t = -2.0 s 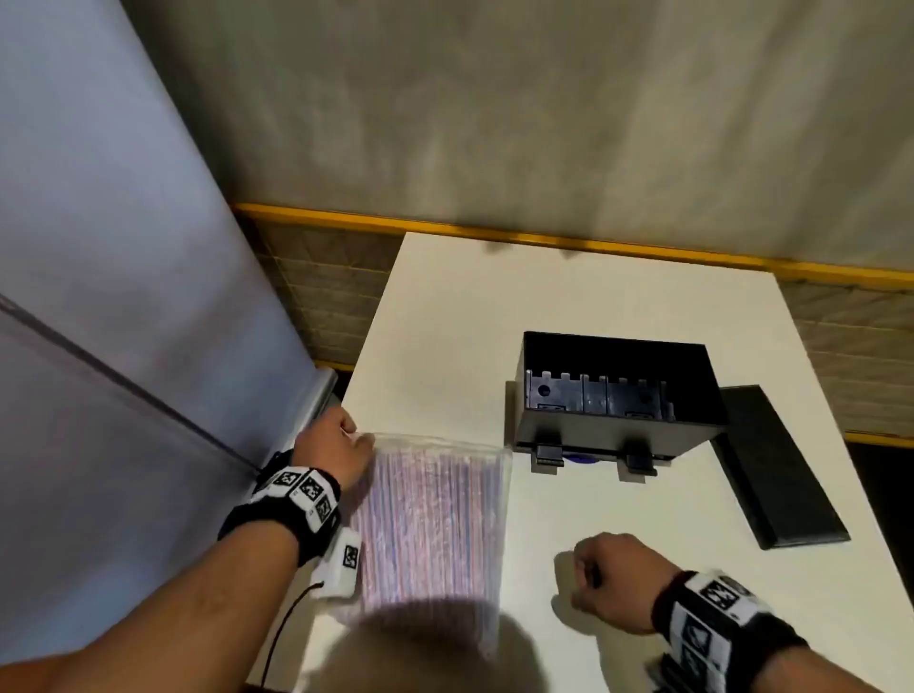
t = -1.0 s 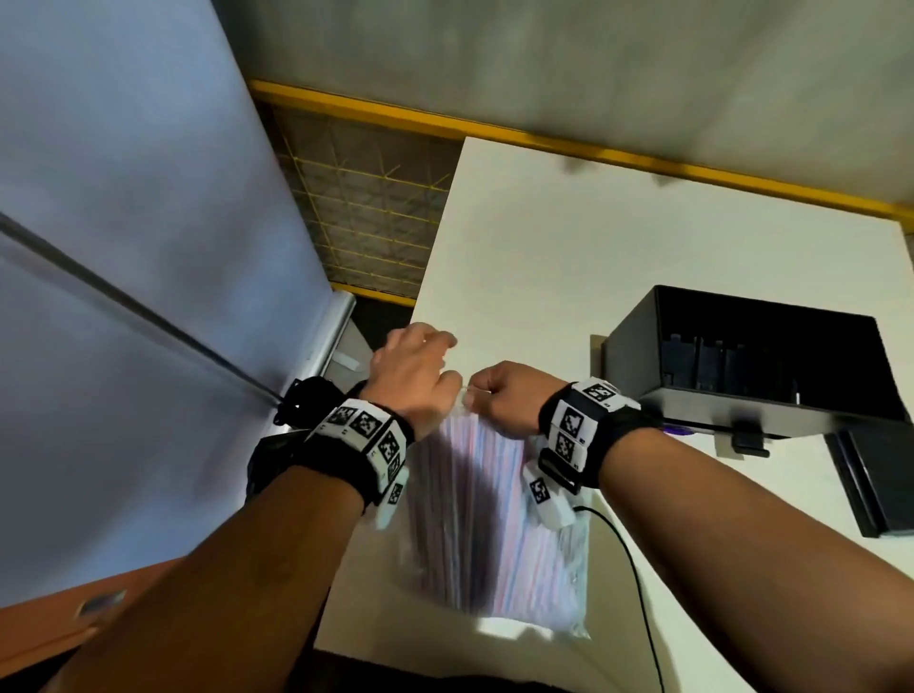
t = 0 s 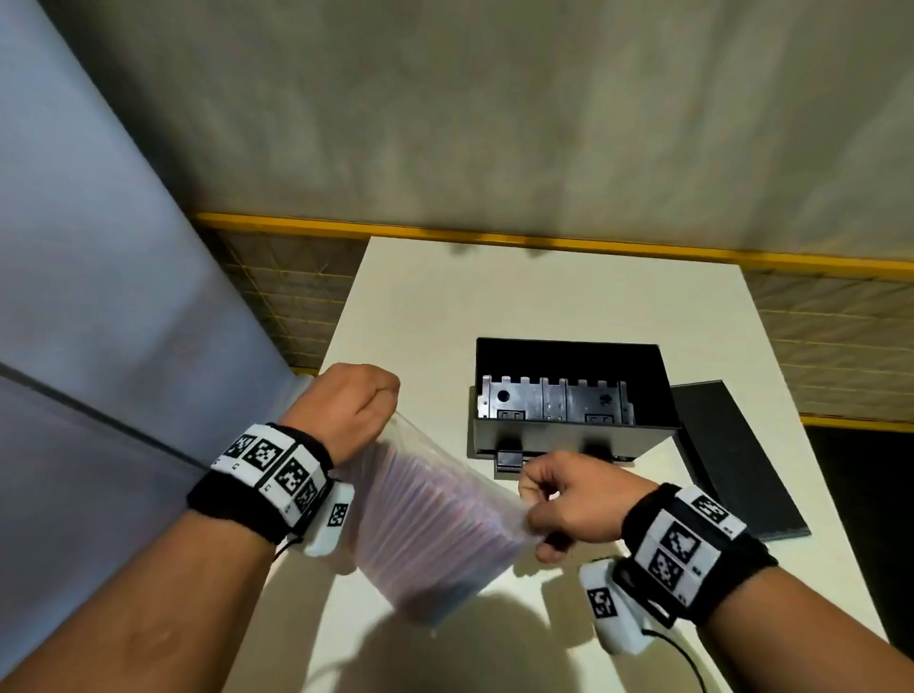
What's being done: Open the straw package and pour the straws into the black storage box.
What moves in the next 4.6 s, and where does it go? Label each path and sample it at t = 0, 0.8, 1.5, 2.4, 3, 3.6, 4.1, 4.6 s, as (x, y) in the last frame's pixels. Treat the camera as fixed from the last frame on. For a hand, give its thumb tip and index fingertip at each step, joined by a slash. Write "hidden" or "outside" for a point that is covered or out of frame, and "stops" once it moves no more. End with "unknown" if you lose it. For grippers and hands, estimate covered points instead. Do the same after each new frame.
clear plastic straw bag: (433, 522) (375, 333) (555, 251) (536, 351) (545, 360) (563, 362) (560, 342) (545, 333)
bunch of pink and blue striped straws: (433, 529) (378, 328) (551, 259) (534, 362) (543, 372) (555, 380) (544, 368) (539, 363)
left hand: (386, 392)/(370, 414) (310, 295)/(387, 334) (592, 349)/(546, 261) (524, 406)/(501, 302) (420, 313)/(432, 303) (510, 389)/(511, 340) (507, 326)/(498, 327) (508, 283)/(520, 269)
right hand: (526, 520)/(533, 514) (433, 358)/(428, 363) (529, 311)/(556, 227) (551, 417)/(562, 337) (614, 321)/(625, 342) (624, 304)/(624, 310) (590, 299)/(595, 276) (581, 278)/(574, 288)

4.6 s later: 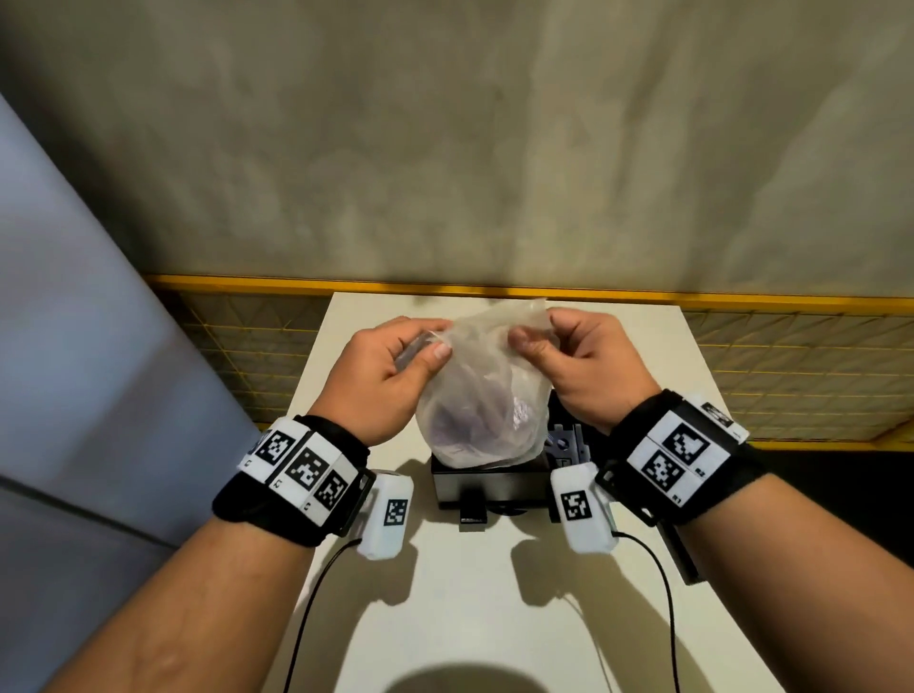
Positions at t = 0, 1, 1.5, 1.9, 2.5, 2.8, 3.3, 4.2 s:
clear plastic straw bag: (483, 389) (483, 392) (475, 390) (471, 391) (474, 382) (475, 360) (467, 290) (338, 280)
bunch of pink and blue striped straws: (480, 417) (477, 414) (468, 419) (462, 417) (463, 421) (466, 416) (479, 433) (447, 466)
left hand: (444, 344)/(456, 330) (441, 329)/(442, 349) (464, 316)/(428, 332) (454, 306)/(453, 320) (452, 311)/(443, 310) (431, 262)/(418, 241) (467, 378)/(440, 324) (318, 285)/(308, 272)
right hand: (512, 336)/(507, 344) (513, 324)/(504, 321) (475, 330)/(451, 323) (474, 330)/(481, 347) (473, 345)/(479, 303) (500, 297)/(479, 302) (541, 214)/(515, 251) (567, 317)/(574, 318)

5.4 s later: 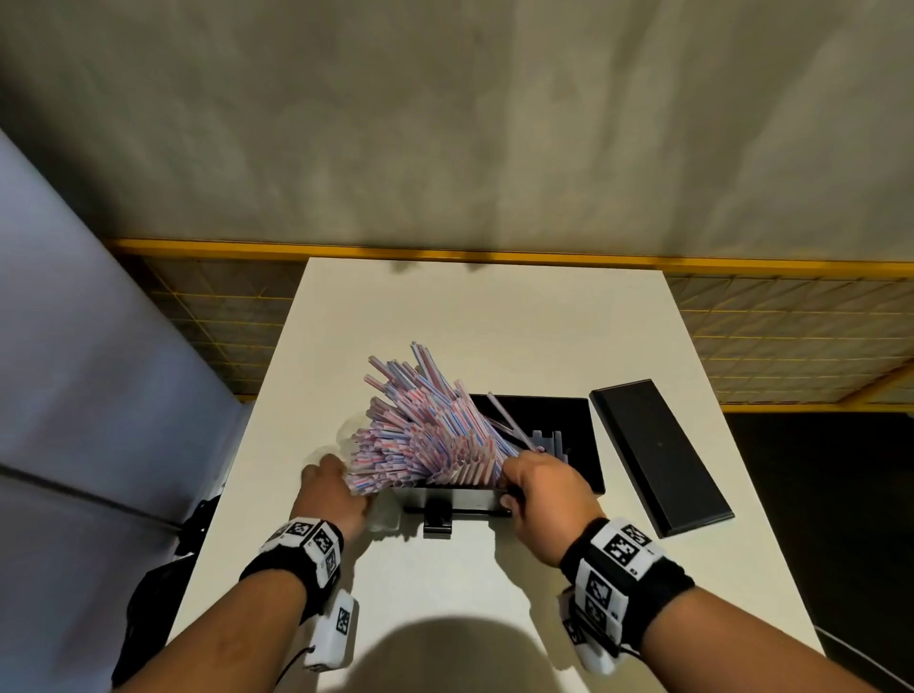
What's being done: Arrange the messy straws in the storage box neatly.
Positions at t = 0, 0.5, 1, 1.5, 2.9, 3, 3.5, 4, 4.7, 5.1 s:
clear plastic straw bag: (357, 464) (346, 487) (308, 455) (269, 459) stops
bunch of pink and blue striped straws: (426, 432) (426, 432) (426, 432) (422, 429) (429, 416) (433, 420) (438, 413) (432, 426) (431, 419) (437, 416)
left hand: (366, 488)/(340, 476) (371, 491)/(352, 501) (361, 489)/(297, 456) (427, 520)/(407, 488) (473, 441)/(457, 459) (476, 448)/(441, 441) (447, 435)/(427, 440) (380, 393)/(359, 383) (435, 462)/(413, 459) (447, 426)/(436, 452)
right hand: (510, 494)/(509, 495) (505, 478)/(515, 459) (496, 479)/(508, 456) (488, 477)/(486, 455) (507, 466)/(516, 475) (535, 460)/(537, 468) (527, 454)/(532, 450) (510, 390)/(508, 390) (478, 485)/(494, 487) (478, 474)/(497, 496)

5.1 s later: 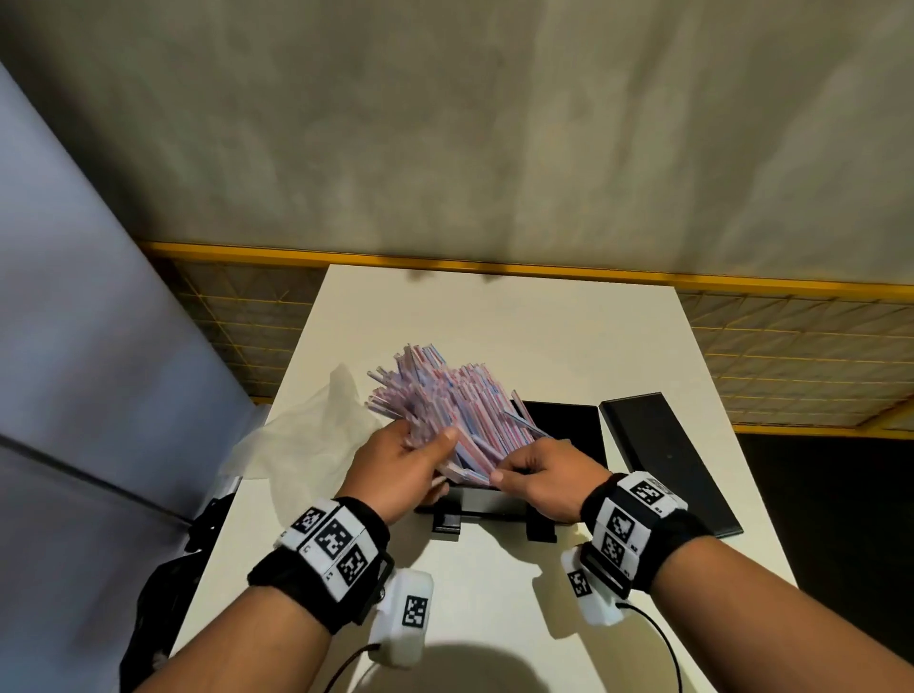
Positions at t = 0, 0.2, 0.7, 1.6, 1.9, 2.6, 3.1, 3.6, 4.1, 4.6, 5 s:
left hand: (461, 425)/(449, 451) (461, 413)/(446, 424) (439, 425)/(436, 446) (434, 432)/(427, 450) (420, 427)/(384, 436) (431, 416)/(425, 446) (443, 417)/(429, 445) (447, 427)/(429, 456) (447, 427)/(420, 452) (464, 444)/(461, 458) (441, 434)/(425, 436)
right hand: (488, 474)/(506, 497) (490, 479)/(498, 491) (487, 475)/(491, 484) (474, 469)/(490, 492) (507, 470)/(538, 488) (475, 461)/(490, 481) (485, 472)/(511, 485) (520, 471)/(533, 465) (499, 431)/(498, 428) (493, 471)/(536, 497) (505, 471)/(528, 501)

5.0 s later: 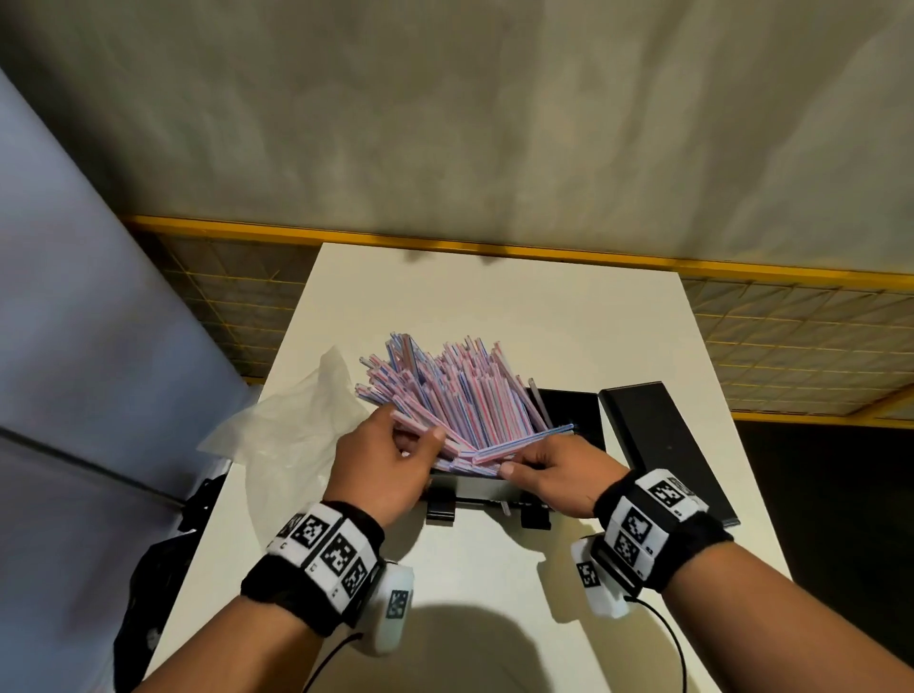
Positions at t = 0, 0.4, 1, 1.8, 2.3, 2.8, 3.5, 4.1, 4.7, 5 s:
bunch of pink and blue striped straws: (450, 404) (457, 402) (452, 403) (444, 398) (459, 397) (458, 401) (454, 400) (469, 394) stops
left hand: (437, 425)/(420, 426) (416, 409)/(387, 401) (422, 427)/(398, 435) (442, 432)/(393, 413) (433, 407)/(423, 442) (418, 421)/(386, 406) (410, 416)/(397, 446) (466, 401)/(427, 405) (421, 413)/(412, 396) (426, 416)/(403, 405)
right hand: (502, 463)/(527, 494) (462, 482)/(475, 468) (459, 480)/(483, 470) (457, 470)/(485, 451) (489, 500)/(495, 475) (548, 460)/(529, 455) (485, 482)/(517, 488) (477, 458)/(490, 477) (475, 460)/(490, 461) (516, 459)/(545, 461)

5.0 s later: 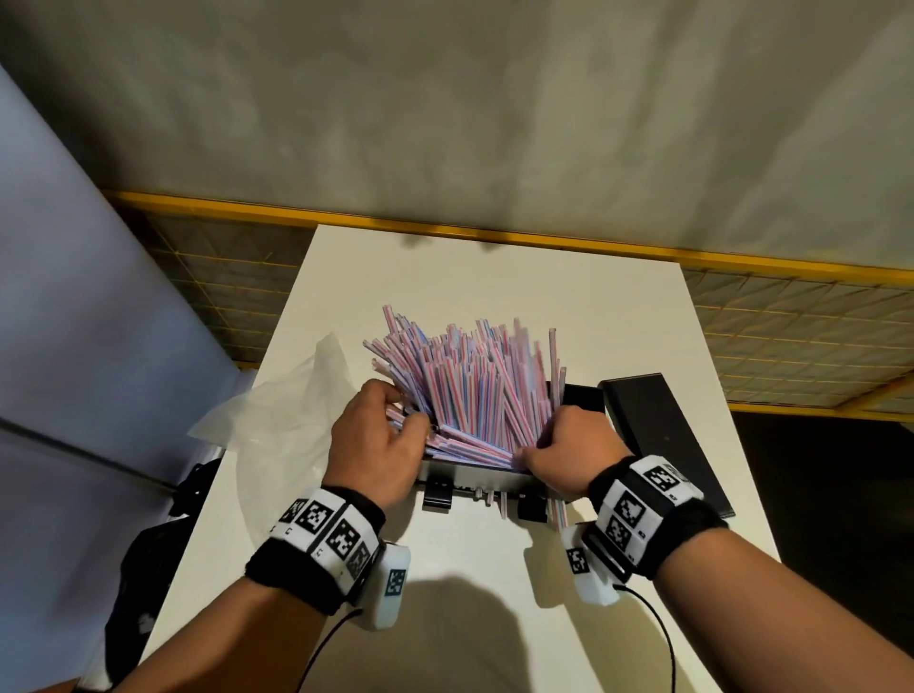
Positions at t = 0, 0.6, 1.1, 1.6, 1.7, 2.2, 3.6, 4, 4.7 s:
black storage box: (507, 446) (507, 446) (507, 446) (509, 446) (510, 445) (510, 447) (526, 448) (535, 442) (535, 442)
left hand: (426, 408)/(402, 396) (419, 392)/(404, 404) (417, 381)/(395, 409) (446, 386)/(421, 390) (456, 392)/(428, 389) (429, 381)/(419, 408) (506, 453)/(513, 460) (497, 423)/(488, 409) (623, 463)/(590, 457)
right hand: (515, 451)/(545, 454) (513, 425)/(518, 420) (510, 427)/(541, 424) (463, 469)/(492, 464) (460, 468)/(481, 444) (481, 433)/(496, 448) (581, 421)/(574, 400) (563, 410)/(579, 422) (622, 400)/(623, 401)

